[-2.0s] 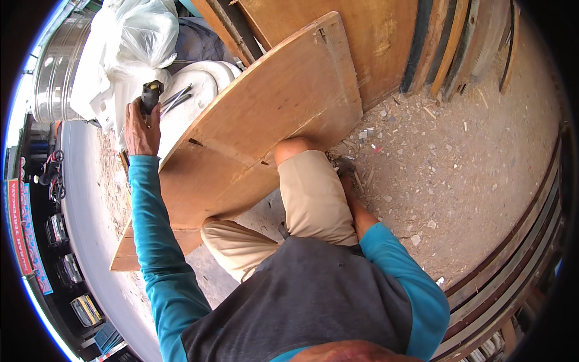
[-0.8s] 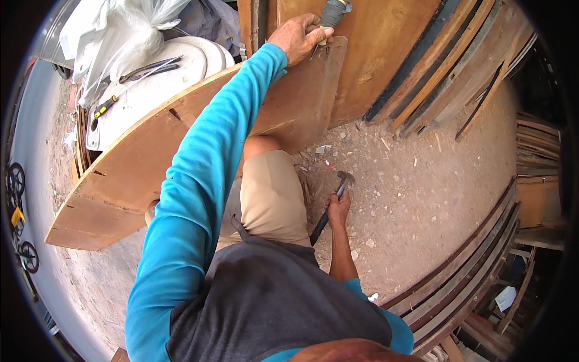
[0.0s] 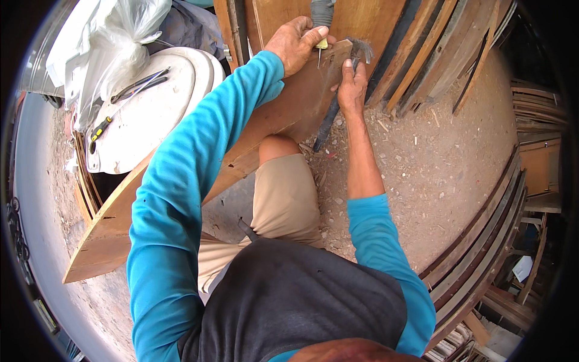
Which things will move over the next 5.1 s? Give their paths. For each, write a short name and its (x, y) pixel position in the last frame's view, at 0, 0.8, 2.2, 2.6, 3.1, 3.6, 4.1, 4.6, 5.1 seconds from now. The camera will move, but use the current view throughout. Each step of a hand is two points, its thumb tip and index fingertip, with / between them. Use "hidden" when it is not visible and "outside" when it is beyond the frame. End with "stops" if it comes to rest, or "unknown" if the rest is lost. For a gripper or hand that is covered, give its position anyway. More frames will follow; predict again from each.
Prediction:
yellow screwdriver with gray wrapped handle: (321, 20) (327, 16) (346, 23) (352, 25) (354, 27) (345, 26) (339, 19) (349, 24) (361, 52)
claw hammer with black handle: (342, 91) (341, 105) (444, 47) (485, 55) (474, 75) (375, 34) (344, 161) (336, 199) (336, 199)
long plywood panel: (231, 158) (236, 155) (238, 159) (241, 158) (243, 156) (240, 154) (238, 147) (242, 153) (237, 152)
left hand: (327, 27)/(322, 31) (339, 33)/(333, 18) (341, 45)/(344, 29) (347, 47)/(351, 34) (350, 48)/(354, 41) (343, 48)/(345, 38) (344, 35)/(342, 30) (351, 43)/(347, 28) (324, 80)/(318, 62)
right hand: (350, 60)/(350, 58) (350, 77)/(348, 80) outside unknown

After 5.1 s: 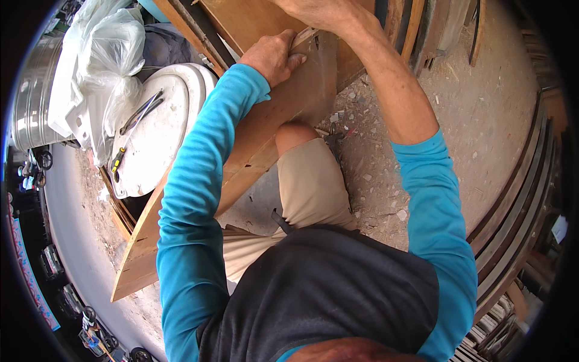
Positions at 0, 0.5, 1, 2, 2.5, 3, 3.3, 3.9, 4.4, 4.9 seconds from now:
yellow screwdriver with gray wrapped handle: (327, 19) (348, 43) (325, 95) outside (294, 7) (296, 19) (287, 11) (290, 8) (337, 44) (338, 36)
claw hammer with black handle: (337, 154) (337, 154) (337, 154) (348, 164) (385, 36) (370, 43) (430, 32) (388, 87) (384, 90) (386, 31)
long plywood panel: (239, 154) (221, 159) (206, 165) (237, 155) (234, 162) (238, 159) (236, 163) (232, 163) (228, 167) (223, 164)
left hand: (302, 59)/(292, 43) (274, 42)/(268, 23) (323, 110)/(321, 62) (299, 11)/outside (301, 25)/(292, 5) (301, 33)/(290, 13) (301, 21)/(292, 4) (301, 24)/(293, 1) (317, 52)/(343, 33) (273, 49)/(283, 28)
right hand: outside (345, 14)/(353, 17) (318, 83)/(329, 77) (346, 167)/(350, 168) (382, 48)/(388, 47) (376, 63)/(391, 65) (411, 44)/(411, 32) (376, 113)/(377, 112) (365, 95)/(369, 94) (361, 21)/(370, 29)

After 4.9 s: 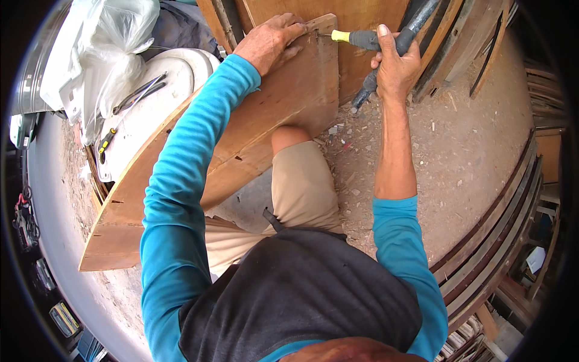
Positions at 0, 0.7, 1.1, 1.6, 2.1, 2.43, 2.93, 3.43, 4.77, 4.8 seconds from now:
yellow screwdriver with gray wrapped handle: (358, 39) (350, 31) (314, 68) (254, 140) (113, 211) (123, 176) (125, 187) (139, 182) (103, 210) (106, 208)
claw hammer with black handle: (404, 41) (376, 26) (353, 87) (360, 144) (339, 167) (347, 145) (346, 164) (358, 158) (220, 161) (222, 163)
long plywood panel: (226, 147) (225, 143) (237, 154) (219, 151) (219, 151) (219, 151) (219, 151) (179, 164) (151, 216) (152, 213)
left hand: (292, 42)/(306, 24) (301, 45)/(312, 28) (324, 60)/(325, 24) (241, 150)/(243, 136) (125, 204)/(116, 207) (130, 179)/(120, 176) (133, 178)/(123, 177) (138, 179)/(125, 172) (106, 206)/(102, 206) (108, 204)/(104, 205)
right hand: (383, 28)/(388, 38) (367, 14)/(370, 21) (381, 43)/(378, 51) (352, 139)/(356, 145) (329, 134)/(334, 134) (335, 134)/(339, 133) (319, 168)/(326, 166) (350, 168)/(355, 168) (221, 162)/(221, 159) (221, 162)/(220, 159)

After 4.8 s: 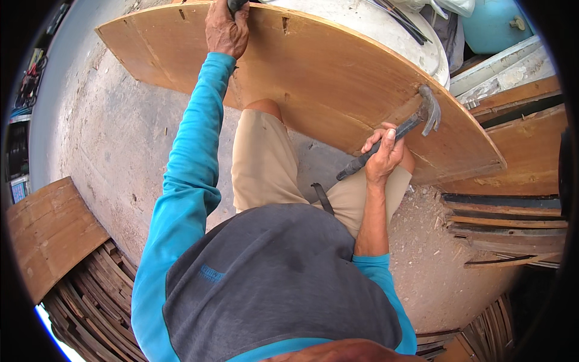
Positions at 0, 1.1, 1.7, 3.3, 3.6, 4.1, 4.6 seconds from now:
claw hammer with black handle: (395, 136) (333, 106) outside outside outside outside outside
long plywood panel: (312, 80) (216, 58) (220, 60) (225, 56) (232, 59) (234, 59) (237, 64)
left hand: (246, 5)/(236, 0) outside outside outside outside stops
right hand: (393, 133)/(384, 125) (326, 109)/(333, 93) outside outside outside outside outside

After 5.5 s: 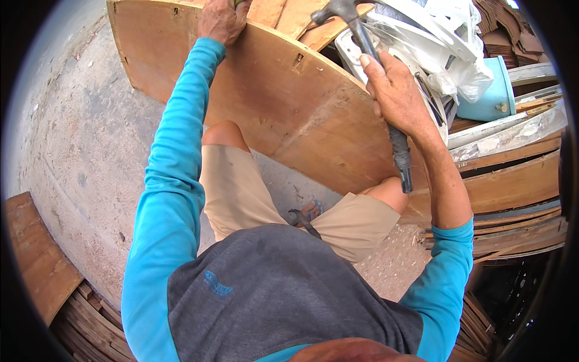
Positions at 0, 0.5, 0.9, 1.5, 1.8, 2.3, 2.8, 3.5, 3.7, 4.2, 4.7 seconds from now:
yellow screwdriver with gray wrapped handle: (239, 3) outside outside (272, 30) (274, 40) (302, 36) (325, 21) (331, 23) (332, 23) (309, 23) (315, 26)
claw hammer with black handle: (382, 86) (384, 76) (379, 92) (347, 159) (340, 161) (336, 159) (328, 159) (331, 159) (342, 160) (368, 124) (367, 80)
long plywood panel: (299, 118) (303, 108) stops
left hand: outside outside outside (296, 35)/(288, 35) (297, 43)/(288, 37) (314, 42)/(303, 34) (328, 36)/(319, 19) (327, 33)/(329, 16) (325, 30)/(331, 10) (315, 35)/(320, 14) (319, 39)/(322, 29)
right hand: (369, 56)/(374, 78) (372, 74)/(382, 72) (372, 87)/(378, 85) (346, 152)/(341, 154) (340, 150)/(336, 154) (334, 150)/(331, 155) (324, 149)/(323, 152) (328, 149)/(327, 153) (339, 151)/(337, 153) (358, 128)/(370, 108) (360, 77)/(375, 47)

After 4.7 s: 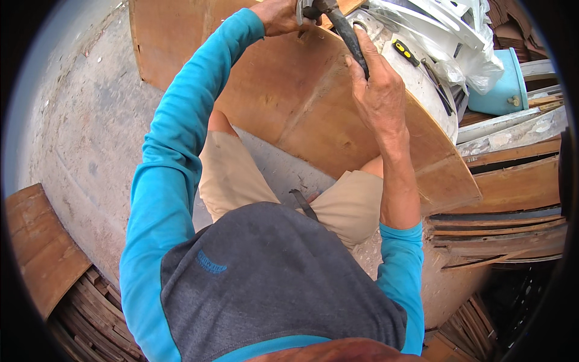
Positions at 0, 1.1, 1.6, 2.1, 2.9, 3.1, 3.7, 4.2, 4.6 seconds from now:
yellow screwdriver with gray wrapped handle: (310, 12) (318, 7) (263, 31) (288, 53) (276, 37) (282, 47) (265, 37) (267, 27) (266, 21)
claw hammer with black handle: (360, 62) (391, 46) (369, 116) (363, 118) (360, 119) (358, 116) (355, 116) (360, 119) (365, 121)
left hand: (315, 25)/(318, 15) (313, 24)/(321, 16) (279, 29)/(270, 27) (302, 48)/(287, 37) (289, 36)/(278, 28) (297, 45)/(283, 34) (284, 32)/(273, 28) (278, 18)/(276, 20) (277, 14)/(258, 11)
right hand: (353, 59)/(366, 27) (380, 39)/(393, 14) (360, 108)/(369, 94) (354, 115)/(362, 101) (351, 116)/(360, 103) (350, 116)/(357, 103) (347, 116)/(356, 102) (353, 117)/(359, 103) (359, 117)/(366, 104)

